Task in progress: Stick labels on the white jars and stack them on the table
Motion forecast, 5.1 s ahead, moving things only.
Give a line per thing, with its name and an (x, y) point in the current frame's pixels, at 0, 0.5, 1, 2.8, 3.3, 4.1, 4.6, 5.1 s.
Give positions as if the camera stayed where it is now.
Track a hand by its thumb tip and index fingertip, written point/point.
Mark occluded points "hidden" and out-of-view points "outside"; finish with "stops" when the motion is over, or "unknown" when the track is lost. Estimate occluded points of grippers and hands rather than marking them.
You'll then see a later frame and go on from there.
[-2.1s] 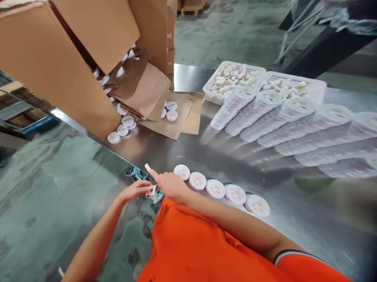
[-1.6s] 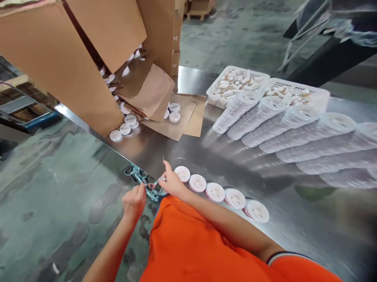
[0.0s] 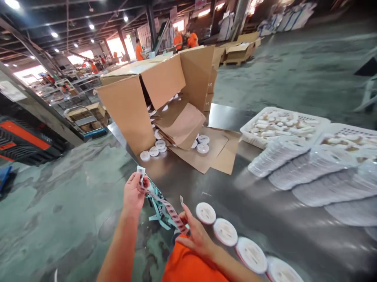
strip of barcode labels: (163, 204) (170, 203) (175, 209) hidden hidden (232, 231) (245, 253) (211, 224)
small barcode label: (181, 201) (183, 173) (183, 177) outside outside outside stops
left hand: (142, 171)/(140, 175) (172, 206)/(170, 210) (181, 213)/(174, 195) unknown
right hand: (178, 237)/(180, 205) (178, 187)/(180, 174) (172, 197)/(179, 176) outside outside (268, 250)/(258, 237) (262, 245)/(256, 249) outside

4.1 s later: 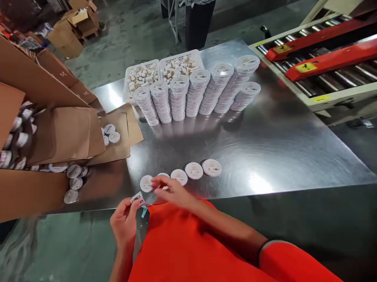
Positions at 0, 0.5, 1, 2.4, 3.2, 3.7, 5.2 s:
strip of barcode labels: (138, 201) (152, 204) (137, 202) (142, 202) (141, 206) (139, 208) (147, 205)
left hand: (137, 198)/(138, 201) (148, 200)/(145, 213) (127, 200)/(126, 206) (135, 198)/(136, 202) (135, 206)/(135, 206) (136, 207)/(133, 210) (139, 207)/(141, 214)
right hand: (156, 190)/(152, 184) (151, 192)/(154, 194) (202, 172)/(202, 176) (185, 174)/(183, 171) (185, 177)/(181, 172) (206, 176)/(200, 174) (181, 177)/(182, 181)

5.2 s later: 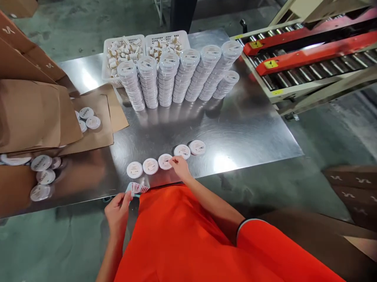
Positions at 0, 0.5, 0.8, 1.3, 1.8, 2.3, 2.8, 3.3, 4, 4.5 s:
strip of barcode labels: (137, 189) (128, 191) (127, 192) (129, 191) (123, 193) (105, 200) (109, 195) (117, 197) (122, 193) (114, 199)
left hand: (129, 191)/(131, 199) (120, 193)/(121, 197) (120, 194)/(121, 198) (121, 194)/(122, 198) (117, 197)/(118, 202) (86, 197)/(86, 186) (107, 198)/(103, 189) (115, 197)/(118, 197) (125, 193)/(125, 195) (110, 197)/(112, 201)
right hand: (168, 160)/(170, 164) (171, 163)/(172, 167) (171, 162)/(172, 167) (169, 164)/(173, 164) (175, 163)/(173, 162) (107, 201)/(110, 202) (108, 200)/(114, 203) (118, 197)/(120, 198) (123, 190)/(123, 192) (157, 164)/(157, 166)

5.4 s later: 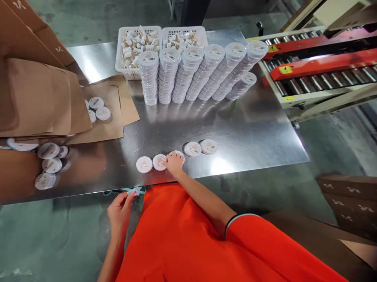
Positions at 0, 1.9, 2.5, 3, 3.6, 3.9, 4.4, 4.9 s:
strip of barcode labels: (135, 192) (127, 195) (121, 195) (120, 195) (128, 195) (141, 192) (154, 189) (147, 191)
white round jar: (208, 146) (208, 146) (208, 146) (208, 146) (208, 146) (208, 146) (191, 148) (177, 155)
white round jar: (192, 149) (192, 149) (192, 149) (192, 149) (192, 149) (192, 149) (190, 152) (176, 160)
left hand: (133, 192)/(134, 196) (122, 193)/(125, 199) (117, 194)/(121, 199) (116, 195)/(121, 199) (122, 194)/(125, 197) (135, 188)/(136, 191) (150, 186)/(149, 190) (144, 189)/(143, 193)
right hand: (164, 161)/(167, 160) (152, 162)/(152, 166) (150, 165)/(149, 168) (146, 164)/(152, 165) (165, 158)/(163, 156) (206, 154)/(205, 142) (193, 156)/(190, 144) (180, 163)/(177, 152)

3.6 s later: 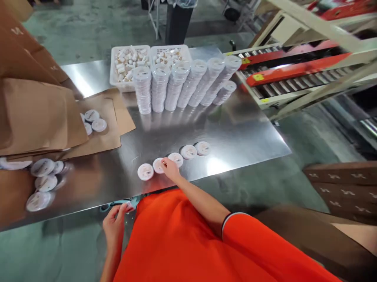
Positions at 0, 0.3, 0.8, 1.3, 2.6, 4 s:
strip of barcode labels: (131, 204) (145, 199) (158, 194) (151, 198) (135, 206) (147, 197)
white round jar: (203, 148) (204, 148) (189, 151) (176, 159) (174, 156) (180, 158)
white round jar: (188, 152) (188, 152) (188, 156) (175, 164) hidden hidden
left hand: (125, 203)/(128, 207) (139, 195)/(139, 199) (154, 191)/(152, 197) (147, 195)/(147, 200) (127, 207)/(130, 211) (142, 194)/(142, 200)
right hand: (164, 163)/(162, 162) (203, 156)/(200, 144) (191, 159)/(187, 148) (179, 167)/(175, 156) (170, 166)/(170, 155) (195, 153)/(193, 147)

